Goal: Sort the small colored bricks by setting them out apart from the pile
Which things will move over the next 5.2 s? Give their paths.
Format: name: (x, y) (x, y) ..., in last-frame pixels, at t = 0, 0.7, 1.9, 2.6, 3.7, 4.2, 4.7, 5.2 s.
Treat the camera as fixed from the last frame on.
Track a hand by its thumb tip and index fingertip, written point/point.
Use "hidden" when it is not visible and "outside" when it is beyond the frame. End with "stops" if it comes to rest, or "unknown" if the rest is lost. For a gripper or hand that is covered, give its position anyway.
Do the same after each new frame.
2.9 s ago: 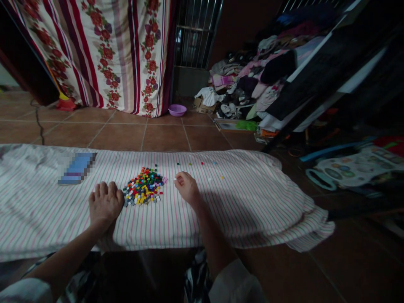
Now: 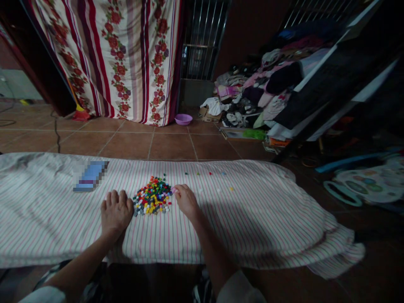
right hand: (178, 192)/(172, 190) (165, 192)/(159, 188) (169, 204)/(165, 202) (163, 203)/(158, 200) (162, 199)/(156, 197) (157, 194)/(151, 192) (156, 194)/(150, 192) (154, 193)/(149, 192)

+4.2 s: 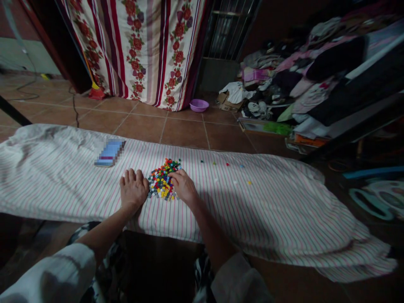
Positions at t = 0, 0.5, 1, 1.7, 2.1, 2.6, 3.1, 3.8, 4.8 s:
pink brick: hidden hidden hidden hidden hidden (180, 172) (192, 172) (200, 179) hidden
right hand: (173, 178)/(167, 175) (171, 178)/(166, 176) (170, 177)/(165, 175) (184, 172)/(178, 167) (183, 173)/(178, 169) (182, 172)/(179, 171) (193, 174)/(190, 171) (203, 180)/(199, 179) (195, 183)/(191, 179)

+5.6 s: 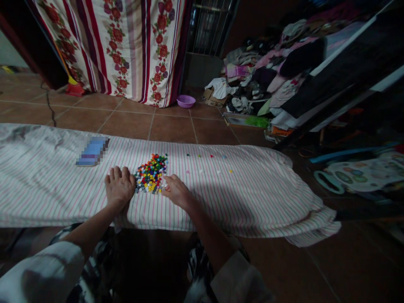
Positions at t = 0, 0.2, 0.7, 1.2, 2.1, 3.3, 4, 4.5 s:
left hand: (131, 176)/(127, 171) (131, 176)/(126, 170) (130, 176)/(127, 171) (129, 176)/(127, 169) (129, 175)/(126, 168) (141, 186)/(133, 173) (150, 188)/(143, 172) (150, 187)/(143, 172)
right hand: (164, 192)/(161, 181) (160, 190)/(158, 177) (152, 184)/(150, 177) (157, 173)/(151, 170) (155, 157)/(152, 155) (161, 173)/(160, 163) (158, 155)/(152, 153) (158, 155)/(154, 156)

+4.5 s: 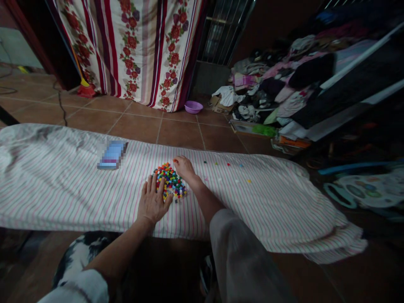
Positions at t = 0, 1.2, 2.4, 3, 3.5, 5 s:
orange brick: (177, 162) (208, 195) stops
right hand: (175, 161)/(171, 162) (209, 197)/(205, 197) (216, 200)/(212, 193) (186, 194)/(181, 192) (187, 191)/(184, 187) (189, 191)/(187, 186)

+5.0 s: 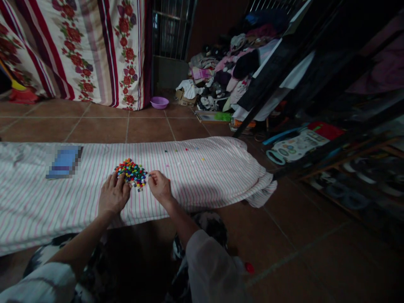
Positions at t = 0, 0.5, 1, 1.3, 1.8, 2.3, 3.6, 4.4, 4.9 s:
dark gray brick: (149, 174) (186, 176) stops
pale yellow brick: hidden hidden hidden hidden hidden hidden (150, 187) (200, 175) (199, 175)
right hand: (151, 178)/(149, 174) (187, 178)/(184, 176) (186, 179)/(183, 176) (186, 179)/(183, 175) (188, 178)/(185, 174) (152, 190)/(148, 190) (151, 190)/(149, 187) (202, 177)/(199, 176) (200, 176)/(198, 176)

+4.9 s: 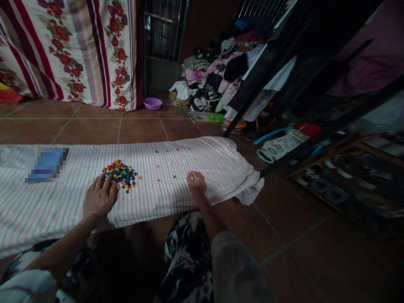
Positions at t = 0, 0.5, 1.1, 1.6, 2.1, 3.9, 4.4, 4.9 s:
pale yellow brick: (189, 174) (188, 164) (186, 159) (189, 172) (187, 160) (192, 158) stops
right hand: (190, 176)/(189, 176) (189, 167)/(186, 165) (188, 162)/(184, 161) (190, 175)/(188, 175) (187, 162)/(185, 163) (132, 185)/(128, 185) stops

